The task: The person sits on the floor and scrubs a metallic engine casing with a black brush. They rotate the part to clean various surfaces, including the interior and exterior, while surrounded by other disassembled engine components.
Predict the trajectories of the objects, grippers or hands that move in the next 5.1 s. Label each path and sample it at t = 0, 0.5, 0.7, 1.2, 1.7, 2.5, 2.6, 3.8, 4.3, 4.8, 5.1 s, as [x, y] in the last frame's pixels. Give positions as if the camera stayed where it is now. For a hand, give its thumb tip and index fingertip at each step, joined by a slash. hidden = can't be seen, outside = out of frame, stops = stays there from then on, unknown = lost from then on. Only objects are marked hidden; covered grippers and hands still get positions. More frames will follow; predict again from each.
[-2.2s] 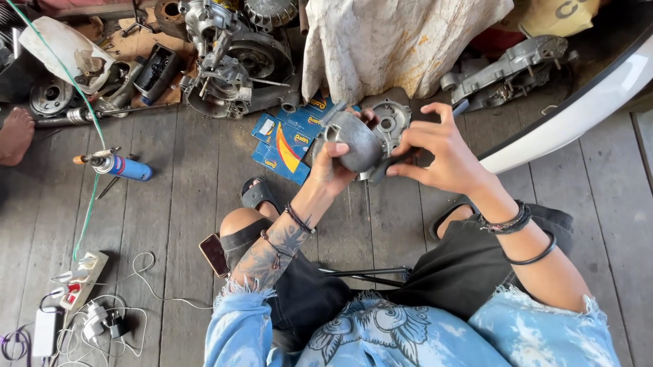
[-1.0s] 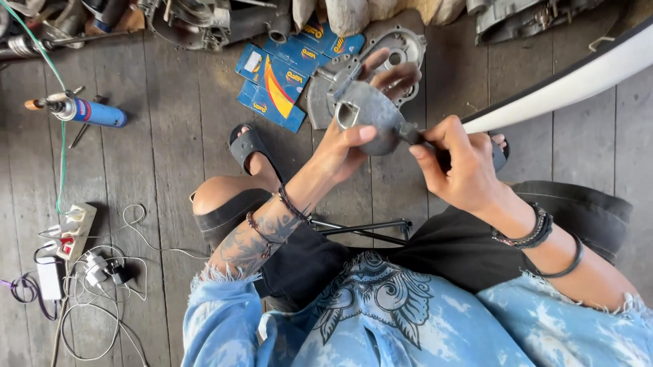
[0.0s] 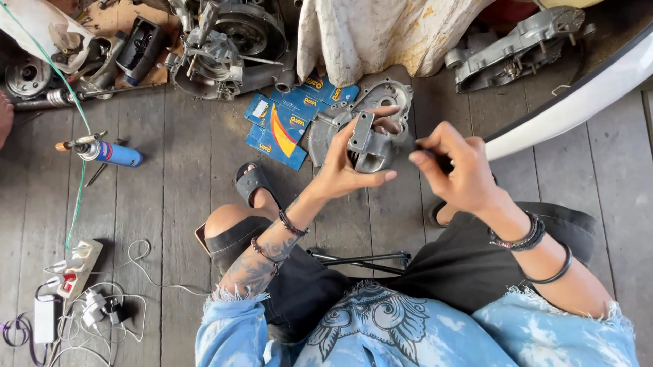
domed gray metal engine casing: [375, 144] [375, 149] [381, 154] [374, 149] [378, 158] [376, 157] [375, 157] [379, 158] [351, 133] [369, 134] [400, 153]
black brush: [441, 159] [447, 148] [455, 136] [436, 152] [440, 153] [447, 142] [444, 146] [455, 138] [419, 150] [423, 149] [465, 142]
left hand: [400, 182]/[393, 114] [396, 175]/[396, 128] [393, 182]/[406, 125] [396, 176]/[382, 89] [385, 173]/[384, 146] [379, 174]/[375, 153] [378, 174]/[376, 154] [381, 181]/[376, 157] [336, 119]/[363, 88] [327, 107]/[363, 80] [359, 152]/[396, 122]
right hand: [413, 157]/[421, 158] [412, 152]/[419, 148] [413, 150]/[423, 144] [410, 152]/[415, 146] [412, 144]/[420, 143] [405, 149]/[415, 147] [405, 148]/[417, 146] [411, 137]/[419, 133] [383, 170]/[396, 139] [370, 166]/[391, 122] [417, 183]/[403, 132]

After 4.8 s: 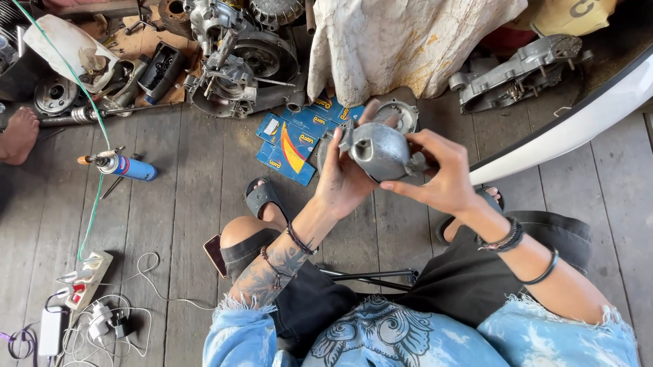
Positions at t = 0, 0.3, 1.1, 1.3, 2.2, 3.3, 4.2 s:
domed gray metal engine casing: [380, 152] [409, 169] [385, 146] [383, 146] [380, 142] [378, 139] [378, 156]
black brush: [431, 166] [471, 160] [451, 146] [455, 156] [456, 147] stops
left hand: [340, 126]/[374, 102] [370, 168]/[404, 141] [355, 148]/[382, 118] [356, 147]/[375, 121] [371, 153]/[375, 115] [380, 159]/[367, 119] [353, 173]/[374, 127]
right hand: [380, 181]/[400, 141] [426, 198]/[412, 150] [436, 135]/[435, 135] [424, 146]/[432, 148] [418, 153]/[431, 149] [406, 172]/[426, 154] [417, 170]/[436, 151]

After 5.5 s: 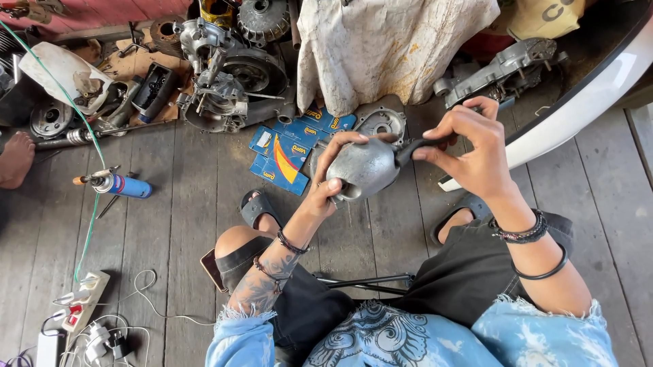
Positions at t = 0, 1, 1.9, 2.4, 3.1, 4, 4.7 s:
domed gray metal engine casing: [363, 169] [361, 152] [359, 151] [359, 155] [375, 157] [348, 156] [350, 158]
black brush: [441, 136] [416, 169] [418, 159] [407, 157] [420, 163] [379, 175] [388, 170]
left hand: [335, 188]/[364, 140] [347, 150]/[348, 128] [348, 147]/[346, 127] [321, 134]/[355, 123] [338, 148]/[366, 113] [351, 154]/[335, 115] [341, 152]/[329, 118]
right hand: [412, 156]/[430, 141] [384, 165]/[400, 169] [384, 161]/[400, 162] [385, 158]/[392, 153] [367, 187]/[389, 137] [385, 178]/[380, 152] [385, 171]/[378, 153]

